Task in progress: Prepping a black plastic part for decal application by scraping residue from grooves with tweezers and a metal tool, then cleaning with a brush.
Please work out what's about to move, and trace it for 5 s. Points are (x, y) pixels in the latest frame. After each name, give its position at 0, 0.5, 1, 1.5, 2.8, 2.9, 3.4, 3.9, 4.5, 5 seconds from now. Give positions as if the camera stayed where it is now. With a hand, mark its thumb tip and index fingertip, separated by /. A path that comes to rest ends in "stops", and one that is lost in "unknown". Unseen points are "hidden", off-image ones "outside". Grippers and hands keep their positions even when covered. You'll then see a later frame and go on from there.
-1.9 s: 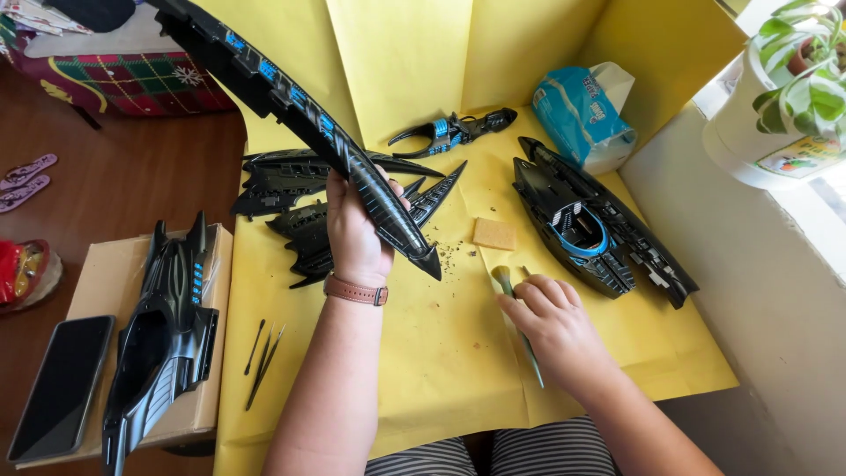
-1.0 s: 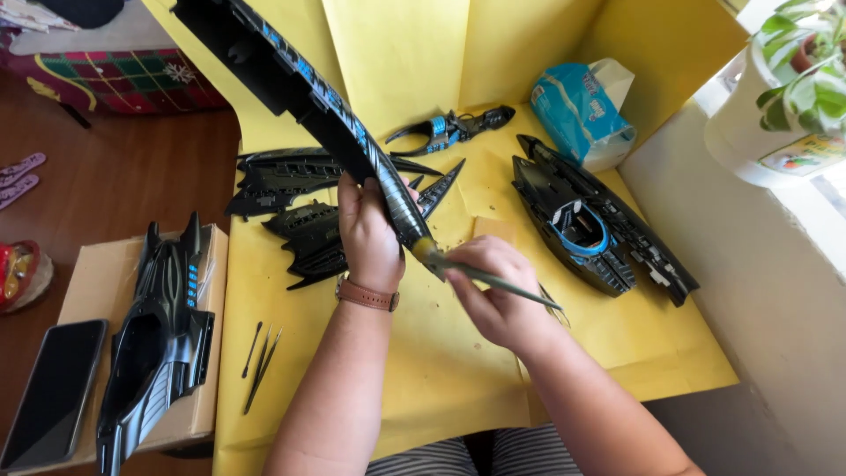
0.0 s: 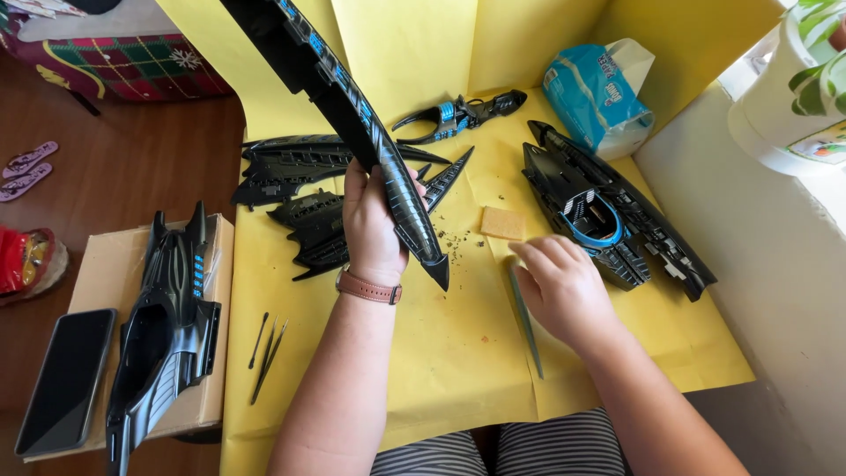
long black plastic hull part with blue markings: (344, 112) (371, 116) (376, 116) (396, 123) (356, 110) (358, 121) (337, 113) (339, 110) (328, 113) (325, 104)
square tan rubber eraser: (501, 223) (499, 214) (501, 191) (445, 214) (429, 219) (439, 210) (433, 225) (451, 211) (447, 207) (461, 187)
left hand: (378, 168)/(383, 151) (385, 169)/(394, 153) (390, 170)/(401, 151) (393, 176)/(402, 160) (388, 178)/(389, 156) (385, 182)/(384, 160) (381, 188)/(375, 167) (382, 185)/(376, 166) (393, 188)/(382, 166) (390, 188)/(384, 167)
right hand: (518, 266)/(515, 249) (501, 236)/(499, 214) (499, 202)/(495, 173) (454, 230)/(437, 191) (432, 243)/(429, 198) (441, 231)/(438, 189) (436, 254)/(429, 203) (457, 236)/(446, 192) (447, 228)/(444, 187) (457, 196)/(456, 167)

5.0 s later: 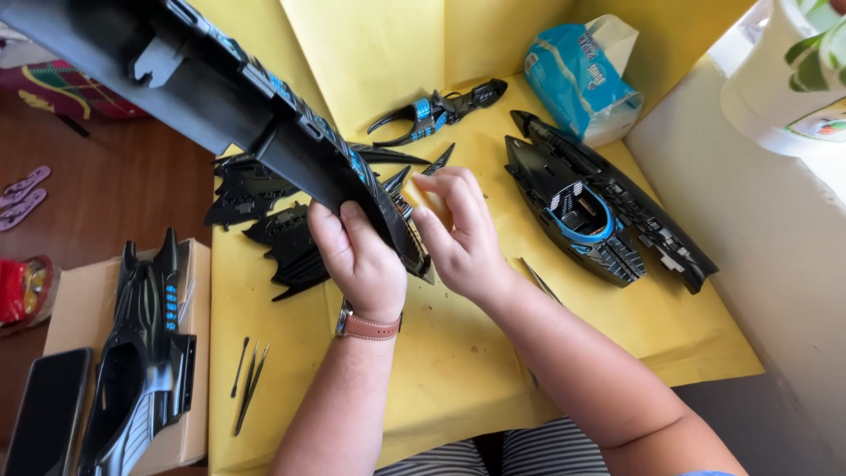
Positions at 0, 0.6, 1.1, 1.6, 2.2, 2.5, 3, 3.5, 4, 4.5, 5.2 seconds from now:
long black plastic hull part with blue markings: (271, 119) (266, 127) (265, 132) (267, 126) (253, 136) (250, 137) (238, 135) (237, 135) (229, 140) (216, 137) (221, 142)
square tan rubber eraser: (423, 198) (425, 195) (421, 208) (403, 237) (405, 230) (417, 223) (409, 232) (403, 242) (401, 250) (401, 245) (409, 238)
left hand: (353, 202)/(344, 180) (349, 201)/(341, 182) (344, 202)/(336, 184) (338, 199)/(329, 181) (330, 197)/(320, 182) (331, 197)/(324, 179) (329, 195)/(308, 177) (321, 197)/(308, 179) (320, 195)/(291, 176) (307, 193)/(288, 175) (303, 195)/(283, 173)
right hand: (421, 208)/(418, 176) (419, 210)/(420, 176) (407, 221)/(409, 188) (397, 258)/(396, 216) (398, 243)/(400, 206) (406, 233)/(407, 202) (396, 245)/(398, 215) (396, 264)/(394, 224) (392, 272)/(388, 237) (392, 268)/(391, 236) (400, 255)/(395, 227)

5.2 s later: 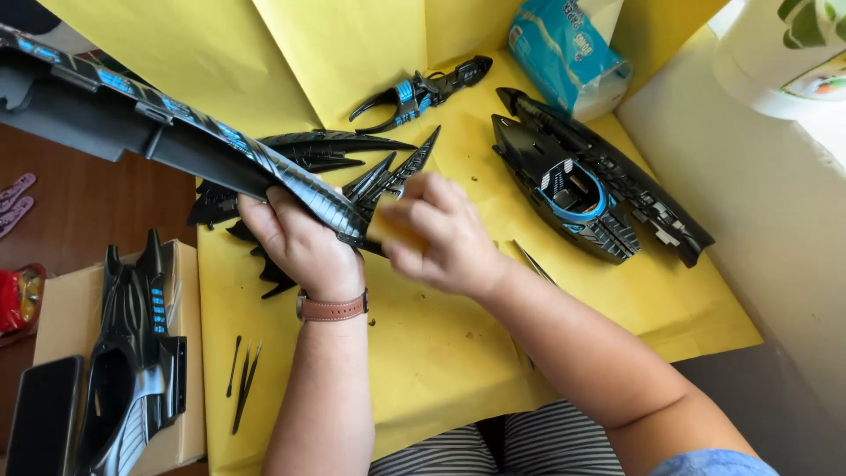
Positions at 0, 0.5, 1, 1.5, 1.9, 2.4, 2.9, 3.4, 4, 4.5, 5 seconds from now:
long black plastic hull part with blue markings: (188, 135) (207, 139) (246, 132) (290, 132) (306, 134) (303, 144) (319, 167) (340, 186) stops
square tan rubber eraser: (393, 225) (416, 177) (459, 214) stops
silver curved-tip tweezers: (534, 263) (529, 262) (524, 261) (520, 260) (523, 253) (490, 296) (399, 256) (371, 283) (376, 284) stops
left hand: (280, 186)/(257, 165) (278, 190)/(264, 167) (286, 172)/(288, 150) (309, 169)/(318, 158) (319, 171)/(329, 159) (320, 175)/(324, 162) (316, 177)/(327, 170) stops
right hand: (384, 244)/(379, 214) (418, 186)/(422, 162) (471, 218)/(475, 209) (532, 264)/(534, 244) (541, 257)/(540, 229) (563, 220)/(520, 256) (456, 247)/(456, 239) (426, 262)/(427, 259) stops

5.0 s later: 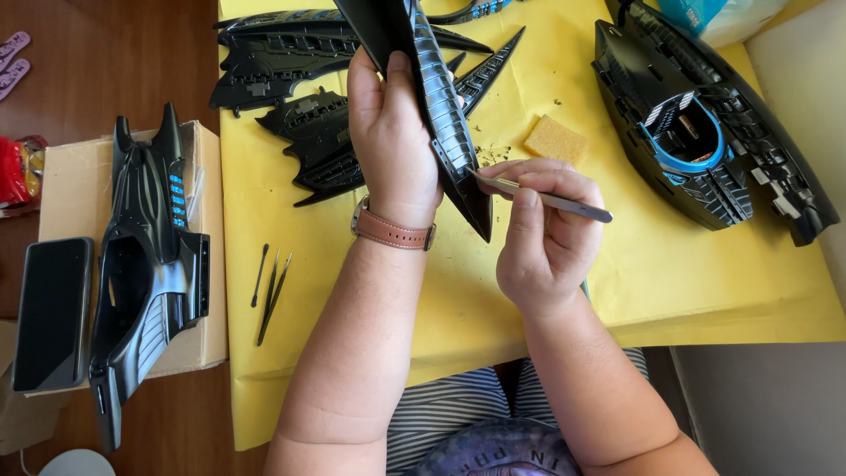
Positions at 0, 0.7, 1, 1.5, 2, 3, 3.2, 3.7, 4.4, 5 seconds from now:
long black plastic hull part with blue markings: (420, 69) (426, 64) (444, 59) (475, 76) (478, 91) (485, 107) (485, 106) (487, 105) (486, 101) (488, 94)
silver curved-tip tweezers: (539, 197) (559, 185) (589, 167) (644, 145) (596, 125) (592, 142) (592, 142) (593, 141) (589, 144) (591, 148)
left hand: (397, 56)/(408, 44) (403, 56)/(418, 38) (463, 79)/(448, 45) (469, 122)/(461, 21) (476, 122)/(477, 69) (476, 124)/(479, 72) (476, 124)/(482, 73) (478, 128)/(485, 75) (479, 126)/(496, 79) (479, 125)/(499, 81)
right hand: (528, 190)/(529, 184) (549, 177)/(550, 173) (605, 165)/(578, 167) (637, 167)/(632, 143) (579, 146)/(579, 130) (560, 167)/(573, 149) (560, 168)/(573, 150) (559, 166)/(573, 150) (557, 167)/(568, 155) (558, 170)/(570, 160)

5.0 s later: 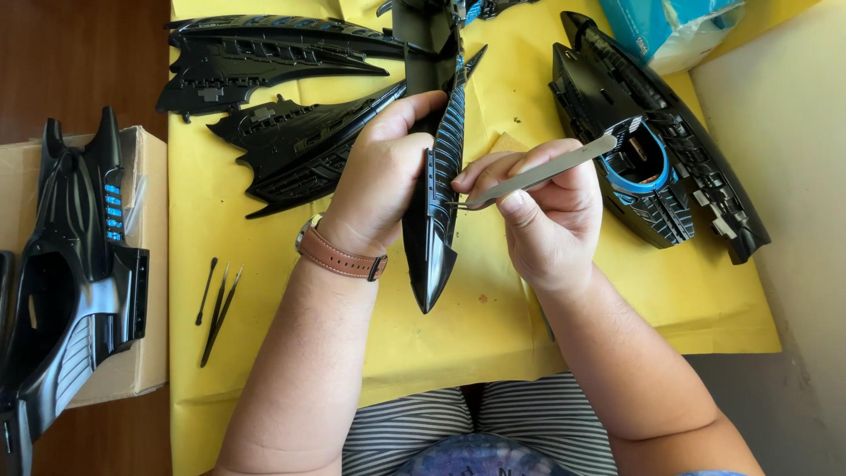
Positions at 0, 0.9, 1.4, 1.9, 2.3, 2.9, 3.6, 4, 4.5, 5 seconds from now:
long black plastic hull part with blue markings: (444, 112) (449, 106) (453, 109) (455, 108) (452, 97) (454, 101) stops
silver curved-tip tweezers: (538, 173) (535, 172) (532, 180) (535, 180) (535, 183) (535, 205) stops
right hand: (506, 193)/(519, 183) (510, 195)/(518, 181) (497, 200)/(513, 188) (501, 201)/(515, 191) (509, 208)/(517, 192) (498, 224)/(512, 207) (497, 224)/(489, 224) stops

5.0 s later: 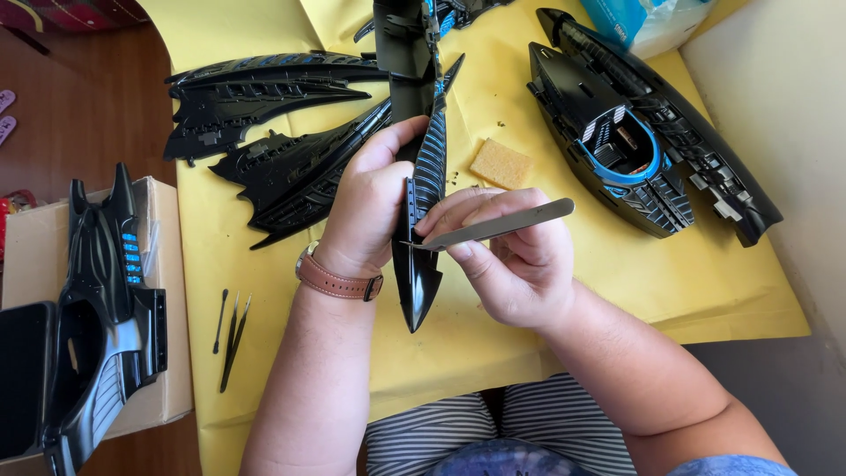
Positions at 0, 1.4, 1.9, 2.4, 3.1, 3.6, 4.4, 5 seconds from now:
long black plastic hull part with blue markings: (430, 124) (427, 122) (409, 116) (399, 112) (394, 103) (375, 94) (372, 95) (380, 97)
silver curved-tip tweezers: (494, 226) (498, 234) (520, 204) (525, 204) (559, 190) (536, 208) (513, 228) (515, 231)
left hand: (415, 172)/(432, 122) (414, 175)/(437, 122) (405, 164)/(413, 105) (394, 157)/(399, 100) (399, 153)/(391, 82) (393, 144)/(363, 63) (381, 138)/(366, 66) (388, 142)/(376, 75)
right hand: (453, 244)/(451, 244) (465, 256)/(465, 252) (494, 227)/(502, 208) (496, 228)/(504, 209) (529, 210)/(535, 197) (511, 235)/(516, 214) (482, 250)/(488, 244) (483, 254)/(479, 251)

